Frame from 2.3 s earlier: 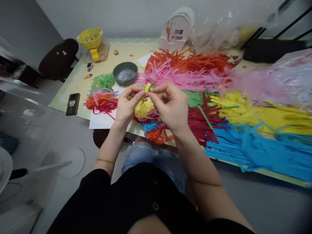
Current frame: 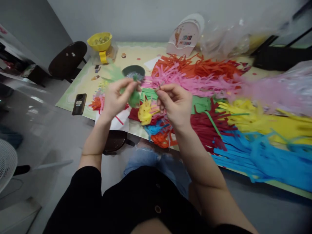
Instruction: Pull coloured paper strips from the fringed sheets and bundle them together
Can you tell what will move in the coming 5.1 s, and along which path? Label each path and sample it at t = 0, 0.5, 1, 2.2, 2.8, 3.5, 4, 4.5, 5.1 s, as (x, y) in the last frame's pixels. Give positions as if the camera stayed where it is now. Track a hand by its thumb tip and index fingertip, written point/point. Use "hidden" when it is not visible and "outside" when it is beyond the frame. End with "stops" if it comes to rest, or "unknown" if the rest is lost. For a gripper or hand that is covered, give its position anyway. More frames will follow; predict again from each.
multicoloured paper tassel bundle on a string: (154, 120) (166, 129) (165, 130) (155, 123) (154, 122) (154, 122) (150, 126) (155, 131) (157, 132)
green paper tassel: (128, 88) (155, 114) (156, 108) (147, 128) (147, 127) (147, 127) (145, 129) (147, 129) (149, 130)
orange paper tassel: (97, 103) (97, 103) (97, 103) (101, 104) (98, 102) (114, 103) (111, 87) (144, 108) (149, 110)
left hand: (132, 80)/(135, 88) (159, 102)/(161, 105) (158, 100)/(156, 96) (119, 105)/(119, 108) (120, 98)/(120, 96) (115, 102)/(117, 100) (106, 80)/(104, 83) (126, 97)/(126, 91) (145, 100)/(147, 96)
right hand: (158, 92)/(157, 93) (168, 94)/(165, 96) (164, 99)/(162, 103) (174, 88)/(171, 92) (166, 91)/(163, 94) (162, 92)/(161, 95) (145, 92)/(143, 92) (146, 99)/(147, 100) (154, 104)/(159, 105)

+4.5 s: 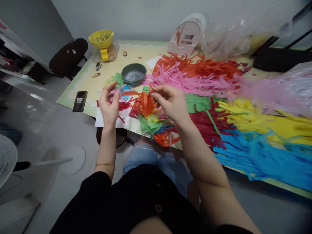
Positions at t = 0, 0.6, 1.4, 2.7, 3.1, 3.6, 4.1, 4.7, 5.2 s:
multicoloured paper tassel bundle on a string: (156, 127) (158, 127) (157, 124) (153, 122) (154, 119) (154, 121) (161, 128) (159, 129) (158, 128)
orange paper tassel: (145, 104) (150, 106) (151, 106) (147, 113) (147, 112) (147, 113) hidden hidden hidden
blue paper tassel: (124, 90) (124, 90) (124, 90) (128, 92) (125, 92) (97, 65) (155, 112) (154, 108) (150, 107)
left hand: (127, 92)/(128, 87) (147, 96)/(148, 92) (149, 100)/(151, 98) (126, 93)/(127, 95) (126, 76)/(124, 80) (86, 43)/(86, 61) (161, 98)/(151, 102) (153, 97)/(150, 95) (156, 109)/(156, 109)
right hand: (147, 95)/(148, 96) (155, 99)/(160, 101) (151, 101)/(158, 94) (171, 87)/(171, 90) (170, 88)/(170, 90) (164, 88)/(164, 90) (159, 89)/(157, 92) (157, 99)/(157, 103) (153, 102)/(155, 104)

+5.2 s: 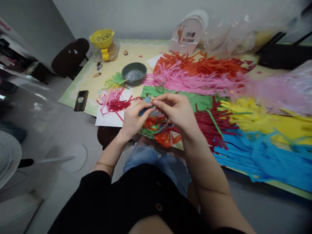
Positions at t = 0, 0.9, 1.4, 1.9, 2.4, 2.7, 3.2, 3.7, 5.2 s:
multicoloured paper tassel bundle on a string: (156, 127) (152, 121) (153, 124) (151, 127) (153, 128) (153, 128) (153, 123) (150, 121) (150, 128)
blue paper tassel: (148, 106) (149, 127) (149, 125) (146, 127) (151, 128) (151, 129) (151, 129) (150, 130) (148, 131)
dark red paper tassel: (118, 105) (124, 97) (138, 107) (141, 107) (145, 108) (145, 107) (147, 109) (141, 108) hidden
pink paper tassel: (109, 98) (109, 98) (109, 98) (109, 98) (109, 98) (109, 98) (109, 98) (113, 97) (142, 109)
left hand: (154, 109)/(154, 108) (123, 95)/(125, 94) (137, 98)/(139, 96) (141, 99)/(141, 91) (146, 100)/(145, 94) (145, 99)/(145, 95) (147, 112)/(147, 111) (116, 105)/(118, 106) (143, 99)/(142, 95)
right hand: (150, 101)/(153, 104) (152, 91)/(152, 92) (144, 95)/(142, 95) (150, 95)/(144, 89) (146, 102)/(144, 107) (146, 103)/(146, 110) (150, 94)/(155, 99) (158, 90)/(157, 94) (146, 104)/(152, 104)

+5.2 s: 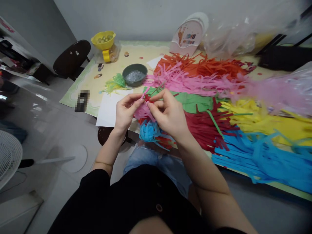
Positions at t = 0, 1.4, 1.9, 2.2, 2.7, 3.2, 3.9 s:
multicoloured paper tassel bundle on a string: (151, 128) (147, 117) (146, 119) (145, 120) (149, 127) (149, 126) (149, 124)
pink paper tassel: (143, 109) (139, 106) (138, 108) (137, 111) (146, 117) (146, 117) (149, 115)
yellow paper tassel: hidden (109, 85) (110, 85) (117, 92) (139, 103) stops
left hand: (144, 100)/(143, 96) (127, 84)/(125, 88) (100, 72)/(96, 76) (119, 86)/(115, 83) (142, 98)/(141, 94) (141, 98)/(140, 95) (146, 112)/(145, 112)
right hand: (147, 104)/(153, 105) (155, 88)/(159, 92) (154, 87)/(158, 92) (144, 94)/(146, 97) (146, 99)/(144, 101) (146, 100)/(146, 103) (147, 98)/(150, 101)

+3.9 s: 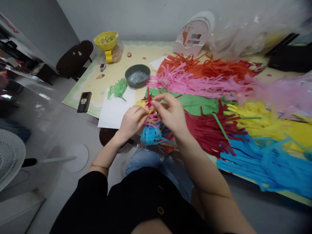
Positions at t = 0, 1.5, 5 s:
multicoloured paper tassel bundle on a string: (152, 127) (151, 129) (118, 154)
yellow paper tassel: (144, 107) (146, 113) hidden
green paper tassel: (118, 89) (138, 104) hidden
left hand: (149, 115)/(148, 114) (146, 102)/(143, 98) (131, 145)/(126, 147)

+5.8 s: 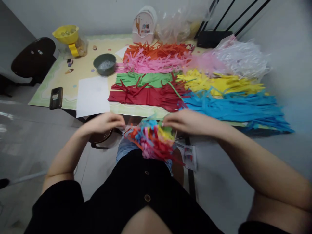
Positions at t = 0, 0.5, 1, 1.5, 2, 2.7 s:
multicoloured paper tassel bundle on a string: (152, 138) (155, 106) (155, 113) (156, 113) (152, 127) (141, 122)
left hand: (127, 126)/(122, 130) (124, 116)/(118, 119) (121, 102)/(116, 107) (121, 121)/(115, 126) (123, 123)/(117, 128) (142, 139)/(144, 140)
right hand: (163, 127)/(165, 132) (171, 117)/(174, 124) (165, 110)/(171, 115) (164, 118)/(172, 123) (158, 123)/(163, 129) (139, 126)/(141, 131)

